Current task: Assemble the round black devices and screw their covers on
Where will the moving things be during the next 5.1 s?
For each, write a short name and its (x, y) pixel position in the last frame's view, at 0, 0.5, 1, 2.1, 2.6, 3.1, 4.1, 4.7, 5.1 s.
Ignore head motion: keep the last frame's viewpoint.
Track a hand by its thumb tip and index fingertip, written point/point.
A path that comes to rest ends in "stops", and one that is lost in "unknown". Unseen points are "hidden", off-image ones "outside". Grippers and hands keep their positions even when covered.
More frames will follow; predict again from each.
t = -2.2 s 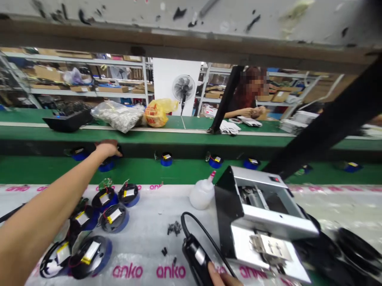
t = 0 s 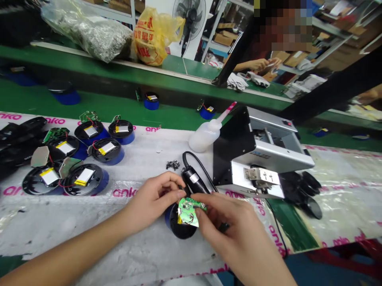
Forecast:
round black and blue device with circuit board: (183, 218) (183, 210) (182, 207) (181, 200) (179, 195) (176, 196) (175, 196) (178, 204) (178, 201)
left hand: (186, 191)/(185, 189) (177, 187)/(182, 188) (183, 184)/(188, 185) (175, 181)/(179, 181) (168, 172)/(168, 173) (169, 171)/(165, 184) (169, 176)/(167, 188) (183, 216)/(192, 187) (181, 189)/(184, 183)
right hand: (199, 207)/(187, 197) (205, 197)/(199, 188) (199, 196)/(203, 199) (194, 198)/(190, 181) (179, 200)/(177, 180) (175, 202)/(173, 181) (175, 201)/(174, 183) (190, 219)/(193, 196) (190, 223)/(192, 201)

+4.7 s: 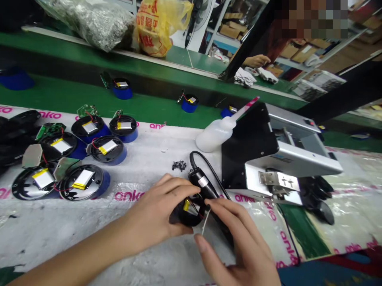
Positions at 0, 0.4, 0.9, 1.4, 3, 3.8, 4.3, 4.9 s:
round black cover: hidden hidden hidden hidden (312, 192) (265, 213) (219, 233) (206, 230)
left hand: (193, 223)/(202, 192) (191, 194)/(193, 186) (192, 206)/(187, 195) (188, 196)/(185, 188) (210, 209)/(192, 195) (199, 205)/(191, 196) (192, 210)/(183, 201) (190, 209)/(183, 200)
right hand: (202, 229)/(205, 204) (201, 233)/(204, 208) (194, 230)/(193, 208) (191, 222)/(184, 207) (323, 201)/(326, 196) unknown

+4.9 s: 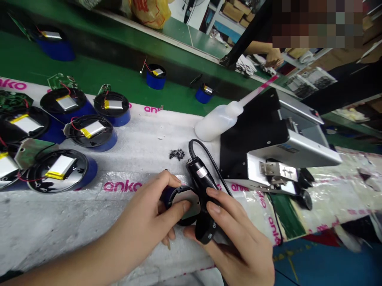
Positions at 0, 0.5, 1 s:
round black and blue device with circuit board: (183, 205) (182, 204) (174, 204)
round black cover: (207, 221) (206, 217) (185, 207)
left hand: (190, 200)/(181, 191) (189, 199)/(182, 192) (174, 195)/(181, 191)
right hand: (200, 227)/(206, 207) (199, 225)/(206, 207) (185, 226)/(179, 188)

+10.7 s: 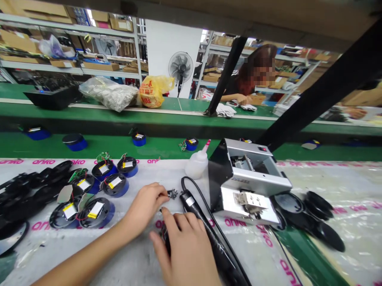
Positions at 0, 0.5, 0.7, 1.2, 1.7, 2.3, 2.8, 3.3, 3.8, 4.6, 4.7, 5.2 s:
round black and blue device with circuit board: (169, 238) (176, 240) (177, 239) (175, 237) (176, 233) (177, 228) (177, 226) (172, 226) (173, 227) (180, 237) (180, 237) (178, 239)
left hand: (168, 196)/(170, 202) (164, 199)/(163, 204) (162, 201)/(163, 203) (180, 215)/(181, 215) (173, 214)/(172, 213) (175, 211)/(179, 204) (164, 200)/(163, 199) (163, 210)/(166, 207) (168, 220)/(171, 213) (180, 246)/(186, 220) (180, 224)/(184, 221) (183, 230)/(186, 221)
right hand: (157, 233)/(160, 212) (185, 232)/(178, 217) (191, 239)/(178, 232) (190, 235)/(178, 226) (186, 237)/(181, 219) (185, 223)/(188, 212) (178, 234)/(177, 219) (174, 237)/(174, 220) (180, 249)/(173, 223) (190, 255)/(193, 231) (189, 259)/(190, 233) (185, 255)/(182, 240)

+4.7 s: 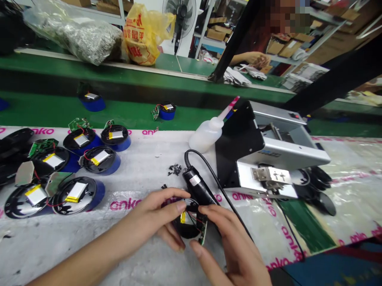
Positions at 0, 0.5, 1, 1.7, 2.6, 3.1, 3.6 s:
round black and blue device with circuit board: (189, 218) (185, 219) (184, 219) (187, 217) (183, 222) (182, 224) (181, 225)
left hand: (190, 205)/(190, 198) (192, 210)/(191, 198) (190, 207)/(192, 199) (188, 208)/(191, 197) (193, 212)/(194, 207) unknown
right hand: (199, 240)/(202, 214) (194, 235)/(191, 221) (194, 235)/(184, 221) (194, 229)/(185, 214) (187, 233)/(186, 226) outside unknown

